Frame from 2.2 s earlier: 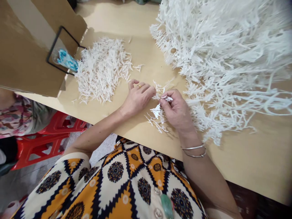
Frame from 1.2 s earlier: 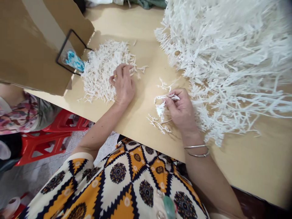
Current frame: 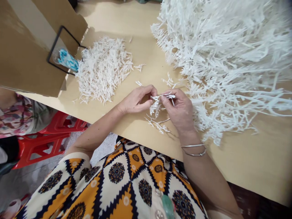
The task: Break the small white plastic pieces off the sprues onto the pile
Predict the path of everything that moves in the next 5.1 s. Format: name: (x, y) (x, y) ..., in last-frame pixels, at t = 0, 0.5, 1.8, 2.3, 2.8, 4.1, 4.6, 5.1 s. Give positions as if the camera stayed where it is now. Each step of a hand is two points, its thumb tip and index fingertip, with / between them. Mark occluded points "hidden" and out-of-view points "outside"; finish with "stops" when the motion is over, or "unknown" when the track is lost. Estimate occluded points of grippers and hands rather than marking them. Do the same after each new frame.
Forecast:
left hand: (154, 101)/(155, 99) (160, 97)/(155, 99) (160, 102)/(160, 91) (158, 100)/(156, 99) (159, 101)/(162, 99) (154, 90)/(150, 97) (137, 75)/(135, 73) (162, 99)/(157, 93)
right hand: (161, 97)/(163, 96) (165, 95)/(167, 96) (165, 97)/(181, 72) (166, 97)/(169, 89) (161, 97)/(162, 96) (159, 97)/(161, 102) (164, 98)/(165, 104) (163, 96)/(163, 98)

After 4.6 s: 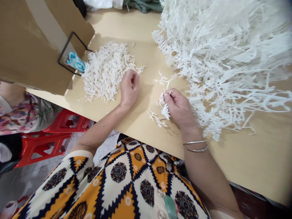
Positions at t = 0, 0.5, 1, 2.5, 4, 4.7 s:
white branching plastic sprue: (164, 103) (163, 102) (160, 102) (163, 100) (169, 98) (173, 98)
left hand: (139, 75)/(137, 74) (162, 97)/(158, 93) (158, 96)/(152, 100) (155, 97)/(153, 101) (164, 102)/(156, 105) (140, 74)/(127, 60)
right hand: (164, 96)/(165, 102) (163, 95)/(163, 97) (161, 95)/(161, 99) (163, 95)/(163, 96) (172, 93)/(171, 93) (178, 87)/(178, 79)

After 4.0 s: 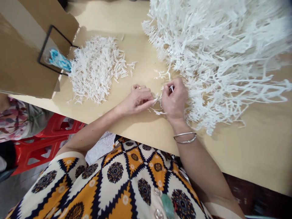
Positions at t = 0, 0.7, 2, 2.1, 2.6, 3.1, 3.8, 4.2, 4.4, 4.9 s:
white branching plastic sprue: (163, 95) (167, 95) (169, 91) (169, 91) (176, 91) (167, 93) (159, 92) (158, 94) (156, 97) (160, 95)
left hand: (157, 100)/(150, 103) (130, 72)/(116, 56) (153, 96)/(154, 92) (154, 98)/(153, 95) (149, 85)/(144, 86) (158, 98)/(155, 94) (153, 88)/(148, 94) (155, 92)/(150, 96) (143, 78)/(137, 87) (152, 89)/(148, 86)
right hand: (166, 89)/(165, 90) (171, 83)/(171, 75) (178, 84)/(185, 66) (177, 84)/(183, 67) (185, 82)/(193, 70) (169, 85)/(176, 68) (151, 96)/(153, 82) (154, 97)/(154, 95) (153, 99)/(154, 102) (157, 93)/(157, 93)

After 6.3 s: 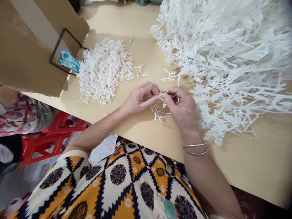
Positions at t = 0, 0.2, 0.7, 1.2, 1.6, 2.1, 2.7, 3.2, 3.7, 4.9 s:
white branching plastic sprue: (164, 99) (163, 98) (163, 99) (164, 99) (171, 98) (167, 98) (169, 98) (173, 97) (189, 95) (167, 94)
left hand: (162, 98)/(156, 98) (160, 98)/(159, 95) (163, 104)/(160, 100) (161, 98)/(154, 102) (148, 81)/(139, 78) (161, 99)/(157, 97) (162, 104)/(156, 107) (144, 81)/(135, 78) (158, 106)/(159, 105) (156, 88)/(153, 85)
right hand: (164, 94)/(163, 93) (164, 95)/(163, 94) (162, 95)/(163, 95) (167, 93)/(168, 96) (175, 89)/(177, 92) (170, 91)/(171, 93) (173, 92)/(175, 95) (181, 87)/(179, 88) (193, 84)/(194, 79) (170, 95)/(175, 86)

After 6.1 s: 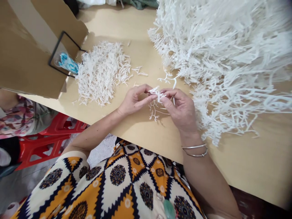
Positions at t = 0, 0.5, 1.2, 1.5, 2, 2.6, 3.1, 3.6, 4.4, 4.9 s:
white branching plastic sprue: (161, 97) (160, 97) (156, 100) (158, 100) (158, 100) (158, 104) (159, 101) (156, 100) (157, 99) (156, 98)
left hand: (157, 97)/(153, 96) (157, 97)/(157, 92) (144, 82)/(141, 83) (135, 76)/(128, 72) (156, 97)/(152, 94) (125, 74)/(124, 73) (158, 100)/(154, 94) (152, 91)/(149, 92) (150, 90)/(149, 87) (155, 94)/(154, 96)
right hand: (161, 99)/(162, 98) (157, 99)/(158, 97) (156, 101)/(156, 102) (158, 100)/(159, 98) (156, 102)/(155, 101) (157, 103)/(158, 104) (157, 101)/(157, 101) (156, 100)/(155, 101) (158, 98)/(157, 96) (155, 99)/(157, 99)

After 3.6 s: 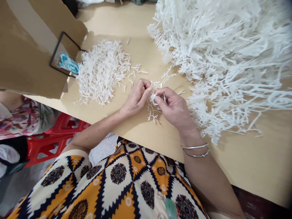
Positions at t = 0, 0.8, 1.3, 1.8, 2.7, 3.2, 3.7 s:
white branching plastic sprue: (156, 99) (157, 97) (156, 96) (155, 96) (163, 96) (156, 99) (158, 98)
left hand: (152, 89)/(149, 91) (150, 88)/(149, 85) (155, 93)/(154, 94) (154, 88)/(150, 92) (152, 86)/(149, 91) (153, 89)/(151, 92) (156, 96)/(156, 97)
right hand: (156, 99)/(155, 99) (158, 96)/(158, 94) (155, 97)/(157, 97) (158, 95)/(158, 96) (174, 93)/(175, 84) (158, 99)/(156, 92) (164, 93)/(165, 92)

